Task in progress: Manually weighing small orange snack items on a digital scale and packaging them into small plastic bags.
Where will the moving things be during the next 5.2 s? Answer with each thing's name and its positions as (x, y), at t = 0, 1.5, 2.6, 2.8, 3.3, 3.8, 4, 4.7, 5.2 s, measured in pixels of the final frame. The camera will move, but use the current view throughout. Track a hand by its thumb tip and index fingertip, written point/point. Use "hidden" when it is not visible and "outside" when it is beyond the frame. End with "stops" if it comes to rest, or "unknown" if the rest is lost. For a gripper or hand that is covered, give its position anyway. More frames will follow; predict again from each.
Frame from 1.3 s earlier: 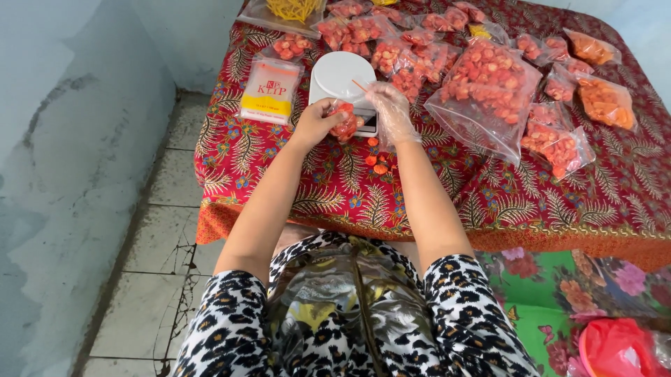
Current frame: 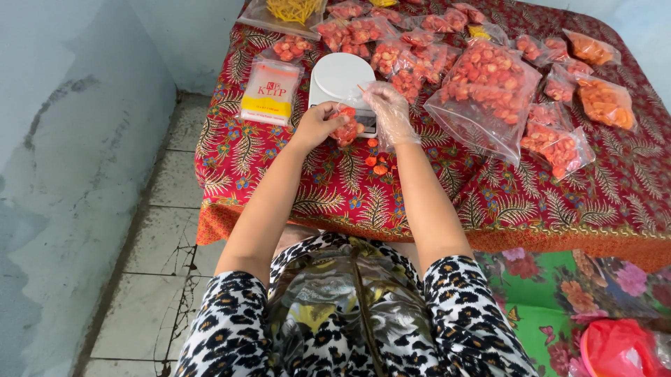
left hand: (349, 120)/(349, 110) (339, 106)/(342, 97) (365, 119)/(358, 117) (363, 118)/(357, 118) (354, 111)/(350, 101) (353, 116)/(354, 118) (351, 121)/(348, 131) (358, 117)/(355, 125) (357, 122)/(350, 124)
right hand: (361, 92)/(367, 89) (344, 99)/(364, 73) (354, 107)/(365, 104) (353, 109)/(365, 97) (353, 95)/(382, 61) (348, 97)/(388, 60) (341, 100)/(391, 58) (346, 96)/(401, 57) (343, 98)/(406, 55)

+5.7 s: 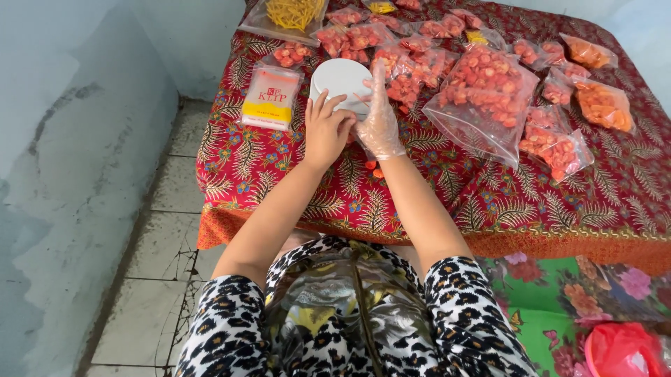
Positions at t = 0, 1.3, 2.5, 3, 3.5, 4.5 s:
small clear zip bag of orange snacks: (351, 126) (340, 126) (344, 125) (343, 127) (342, 129) (339, 139)
left hand: (352, 119)/(354, 117) (339, 111)/(341, 113) (344, 113)/(342, 108) (356, 118)/(350, 114) (336, 109)/(333, 97) (335, 117)/(336, 117)
right hand: (346, 108)/(381, 63) (322, 145)/(327, 90) (334, 128)/(344, 120) (330, 129)/(331, 99) (352, 103)/(342, 100) (341, 111)/(332, 107)

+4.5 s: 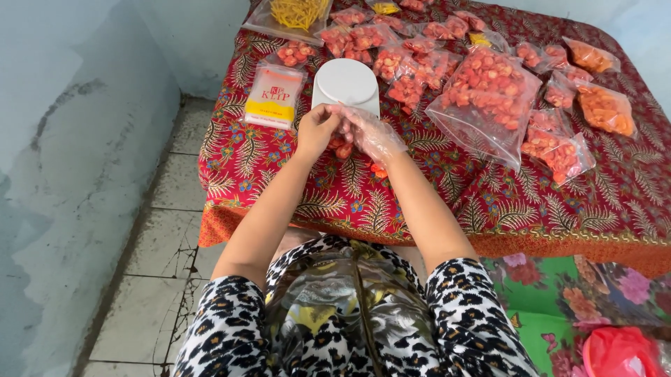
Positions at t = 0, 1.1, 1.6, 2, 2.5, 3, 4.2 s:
small clear zip bag of orange snacks: (342, 138) (340, 121) (342, 100) (342, 97) (365, 79) (514, 76) hidden
left hand: (338, 117)/(339, 117) (328, 113)/(329, 110) (343, 117)/(334, 106) (343, 116)/(336, 116) (339, 113)/(333, 104) (340, 121)/(334, 106) (334, 116)/(322, 98)
right hand: (344, 110)/(335, 106) (361, 102)/(369, 96) (351, 107)/(356, 102) (338, 118)/(344, 113) (367, 97)/(379, 93) (516, 91)/(531, 86) (523, 65)/(548, 57)

